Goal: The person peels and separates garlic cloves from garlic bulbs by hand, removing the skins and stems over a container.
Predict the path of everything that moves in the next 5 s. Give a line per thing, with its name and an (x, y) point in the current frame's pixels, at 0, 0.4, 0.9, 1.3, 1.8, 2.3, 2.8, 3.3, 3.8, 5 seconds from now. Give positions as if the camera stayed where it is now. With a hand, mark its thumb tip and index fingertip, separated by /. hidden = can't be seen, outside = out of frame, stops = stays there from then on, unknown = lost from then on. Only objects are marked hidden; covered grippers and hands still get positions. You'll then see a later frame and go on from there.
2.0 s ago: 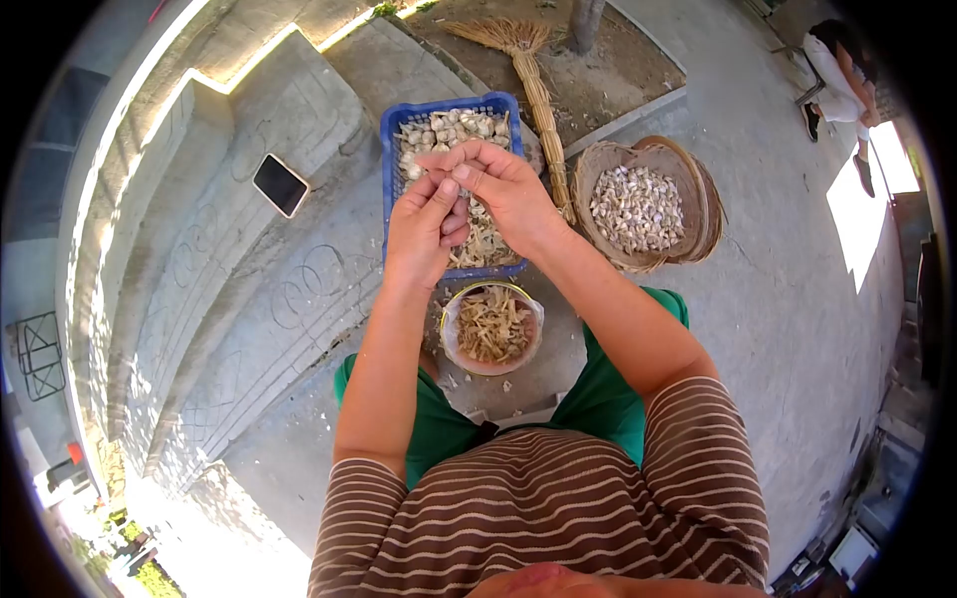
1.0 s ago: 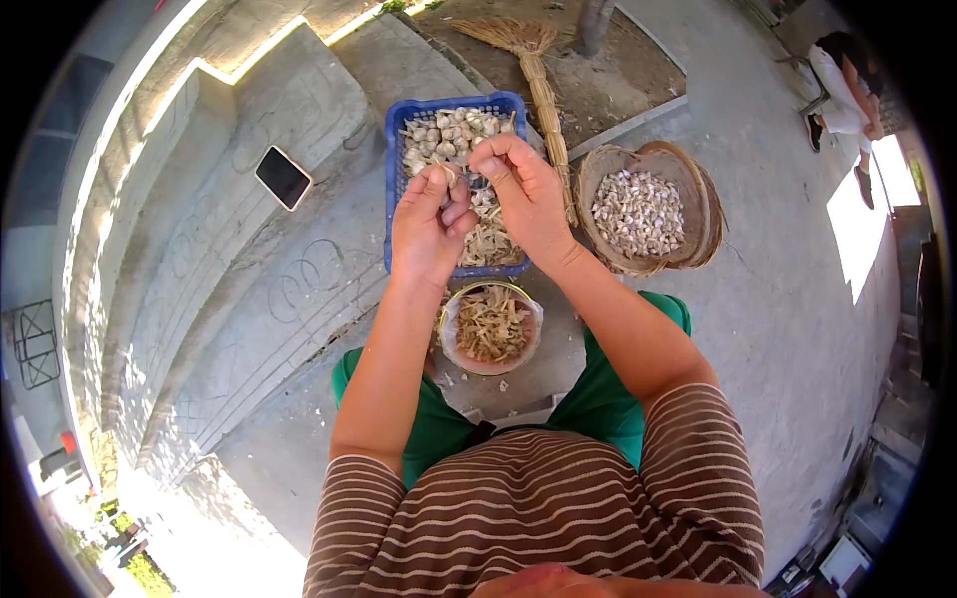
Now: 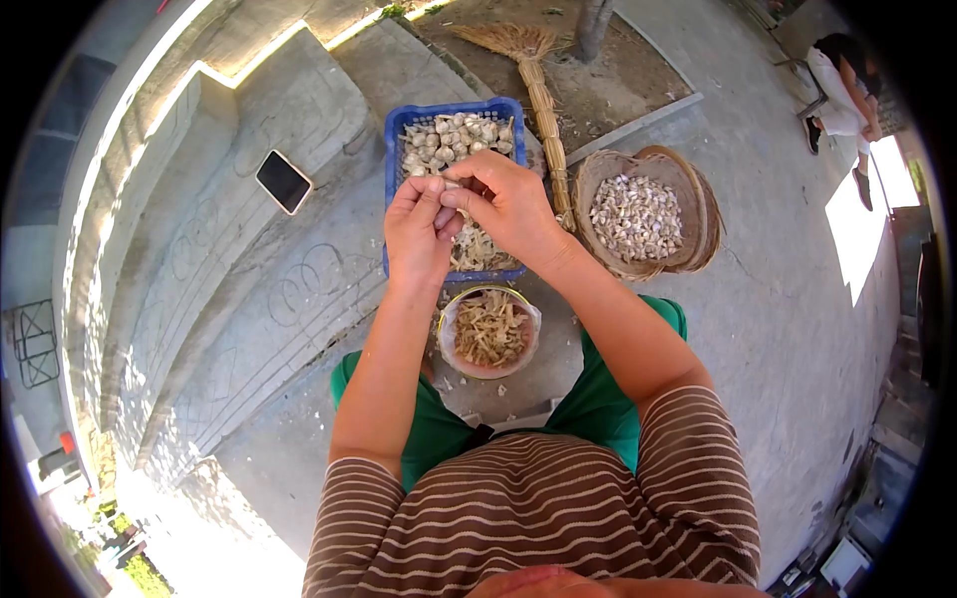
left hand: (432, 180)/(437, 186) (403, 176)/(429, 173) (386, 179)/(448, 157) (410, 190)/(410, 177) (365, 180)/(371, 166) (353, 185)/(362, 170) (408, 198)/(416, 187) (419, 184)/(427, 173) (435, 183)/(458, 185) (463, 213)/(459, 187)
right hand: (452, 197)/(456, 174) (492, 163)/(484, 155) (457, 204)/(457, 190) (543, 179)/(540, 176) (499, 182)/(493, 180) (476, 182)/(469, 168) (450, 183)/(448, 207) (457, 177)/(446, 187) (461, 165)/(444, 179) (471, 177)/(464, 187)

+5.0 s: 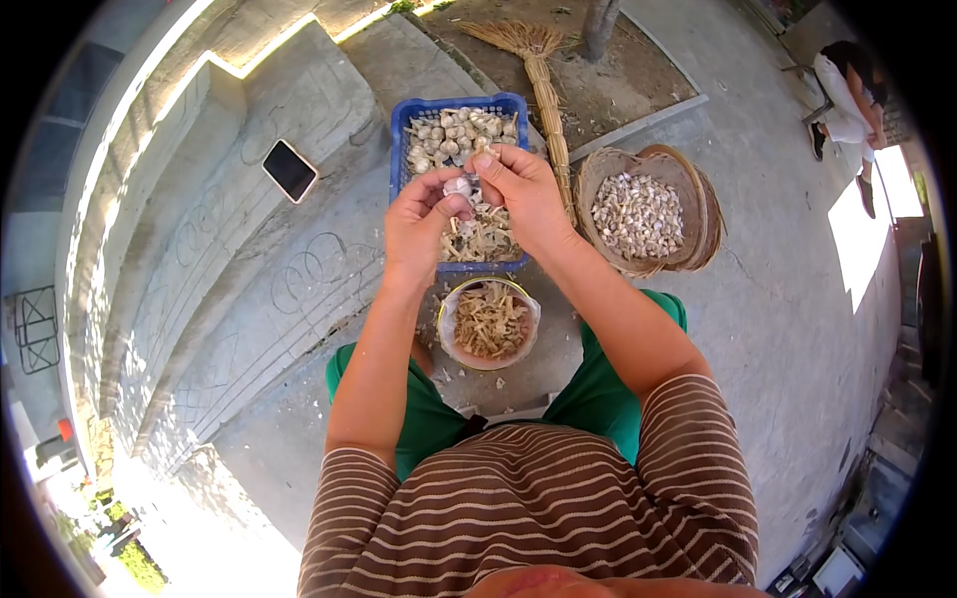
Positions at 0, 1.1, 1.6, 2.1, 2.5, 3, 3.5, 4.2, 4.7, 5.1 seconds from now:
left hand: (464, 200)/(461, 176) (444, 191)/(442, 170) (459, 204)/(456, 173) (465, 208)/(460, 188) (452, 194)/(451, 173) (436, 188)/(438, 167) (449, 197)/(442, 180) (446, 190)/(446, 171) (452, 193)/(453, 185) (441, 188)/(448, 178)
right hand: (473, 165)/(465, 175) (476, 173)/(475, 166) (469, 192)/(472, 190) (474, 199)/(468, 191) (472, 182)/(464, 180) (486, 164)/(480, 168) (463, 189)/(468, 192) (469, 185)/(472, 174) (459, 193)/(462, 192) (471, 180)/(461, 181)

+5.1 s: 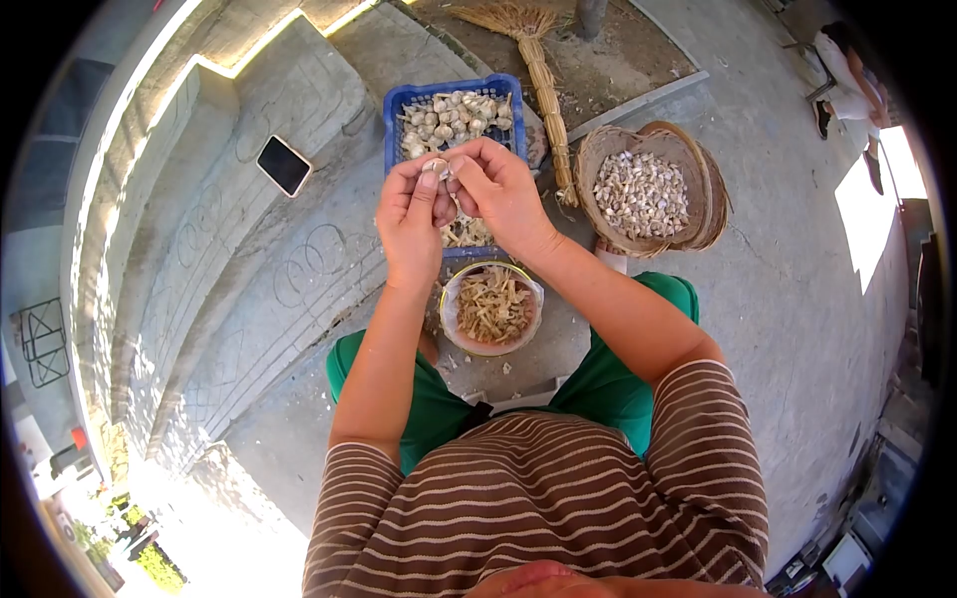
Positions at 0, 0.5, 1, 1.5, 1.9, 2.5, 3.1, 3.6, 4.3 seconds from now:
small white garlic bulb: (437, 167) (422, 169) (459, 174) hidden hidden hidden hidden hidden hidden
left hand: (427, 172)/(434, 162) (435, 178)/(430, 153) (416, 170)/(418, 162) (403, 163)/(410, 154) (367, 166)/(377, 156) (333, 173)/(338, 160) (430, 192)/(413, 173) (414, 178)/(407, 165) (404, 188)/(398, 170)
right hand: (457, 161)/(446, 164) (436, 178)/(426, 168) (463, 148)/(444, 156) (489, 136)/(482, 156) (569, 151)/(572, 148) (429, 168)/(423, 157) (424, 173)/(426, 153) (432, 162)/(429, 160) (435, 182)/(425, 165)

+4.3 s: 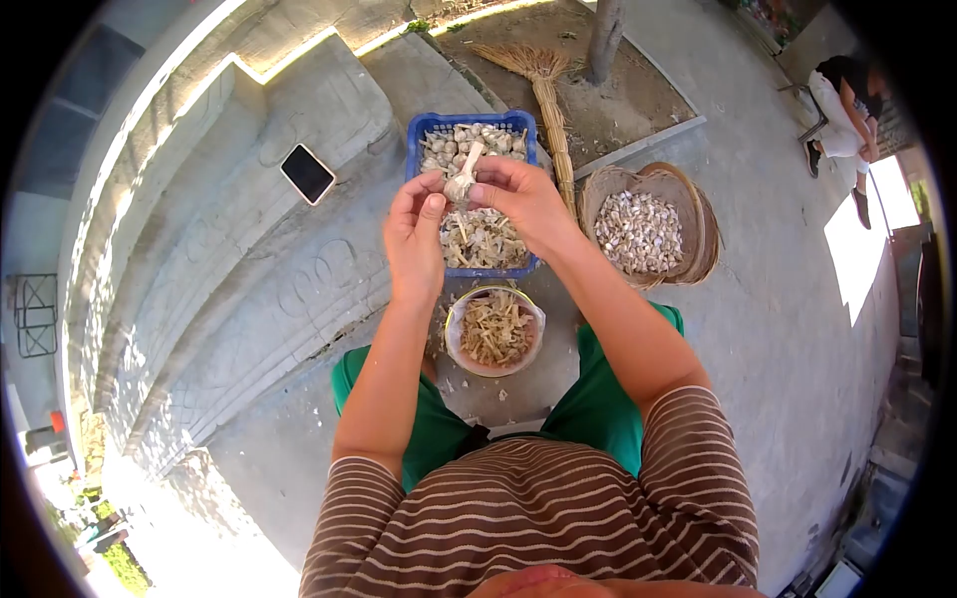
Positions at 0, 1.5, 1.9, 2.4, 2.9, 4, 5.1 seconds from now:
left hand: (444, 193)/(438, 177) (456, 186)/(455, 170) (455, 186)/(447, 169) (450, 180)/(448, 161) (461, 183)/(472, 171) stops
right hand: (471, 191)/(463, 176) (473, 180)/(467, 167) (466, 186)/(471, 172) (483, 169)/(475, 166) (490, 164)/(476, 164) (480, 197)/(489, 181) (490, 172)/(486, 188)

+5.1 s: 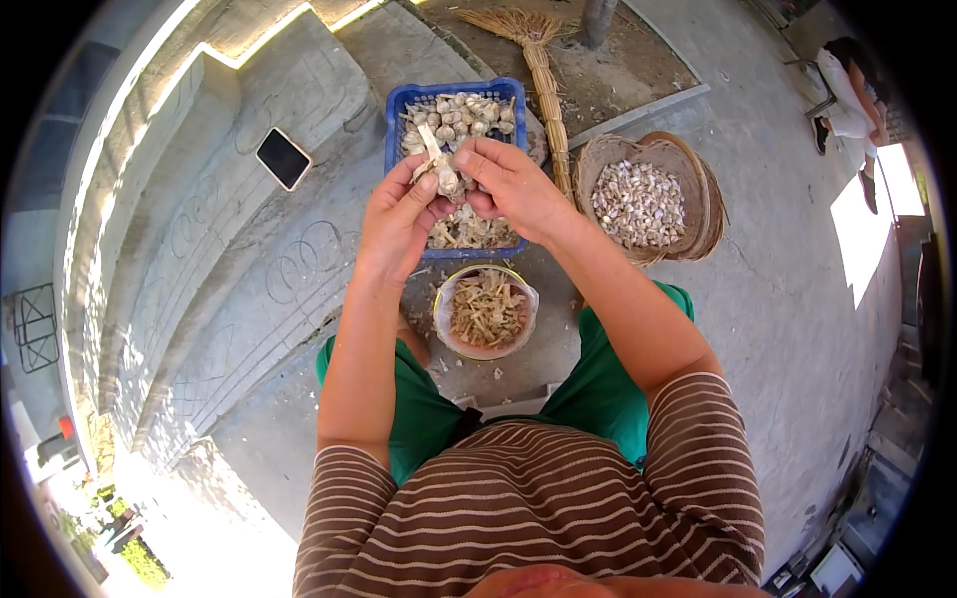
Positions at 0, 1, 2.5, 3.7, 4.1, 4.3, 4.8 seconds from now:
left hand: (429, 175)/(438, 156) (427, 174)/(429, 158) (446, 177)/(442, 159) (441, 182)/(435, 166) (423, 176)/(415, 157) (404, 166)/(405, 150) (398, 155)/(404, 144)
right hand: (461, 155)/(457, 173) (457, 160)/(454, 172) (457, 163)/(458, 174) (482, 150)/(471, 163) (591, 138)/(593, 136) (582, 147)/(583, 141) (511, 104)/(510, 97)

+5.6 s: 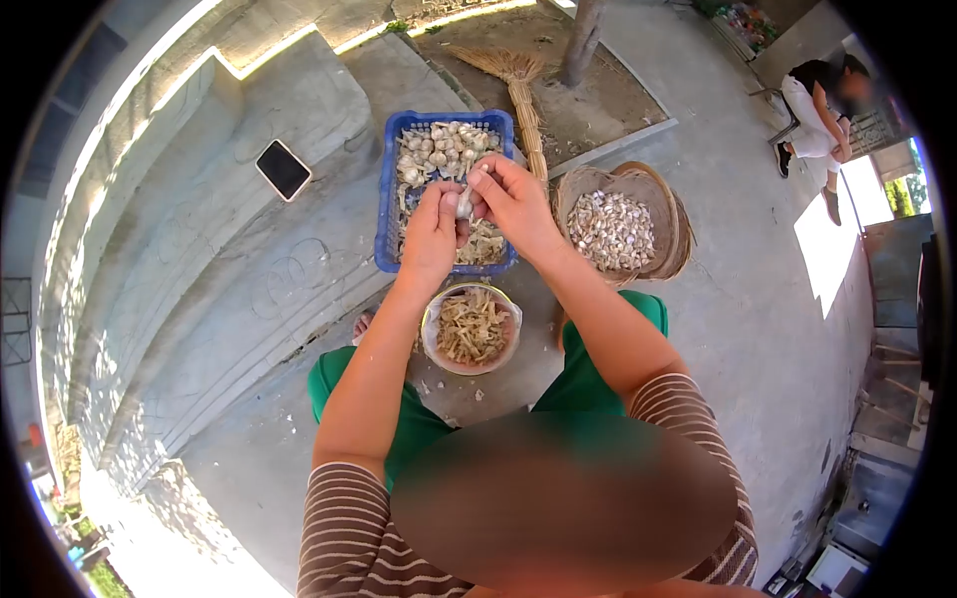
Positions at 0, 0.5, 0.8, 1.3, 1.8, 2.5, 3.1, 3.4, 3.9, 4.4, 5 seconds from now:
white garlic bulb with stem: (465, 205) (465, 208) (481, 181) (458, 197) (460, 201) (459, 195) (461, 202) (458, 193) (447, 189) (445, 181) (459, 185)
left hand: (459, 196)/(463, 195) (442, 183)/(465, 180) (470, 175)/(486, 179) (437, 179)/(459, 186) (439, 197)/(451, 191) (450, 191)/(452, 184) (443, 183)/(462, 193) (445, 177)/(469, 192) (451, 190)/(456, 178) (441, 185)/(442, 173) (454, 189)/(455, 176)
right hand: (473, 176)/(473, 181) (480, 195)/(480, 184) (502, 160)/(495, 160) (463, 182)/(462, 189) (471, 179)/(465, 186) (474, 185)/(473, 189) (476, 191)/(475, 192) (473, 187)/(474, 189) (472, 172)/(470, 174) (460, 180)/(454, 174) (470, 187)/(470, 184)

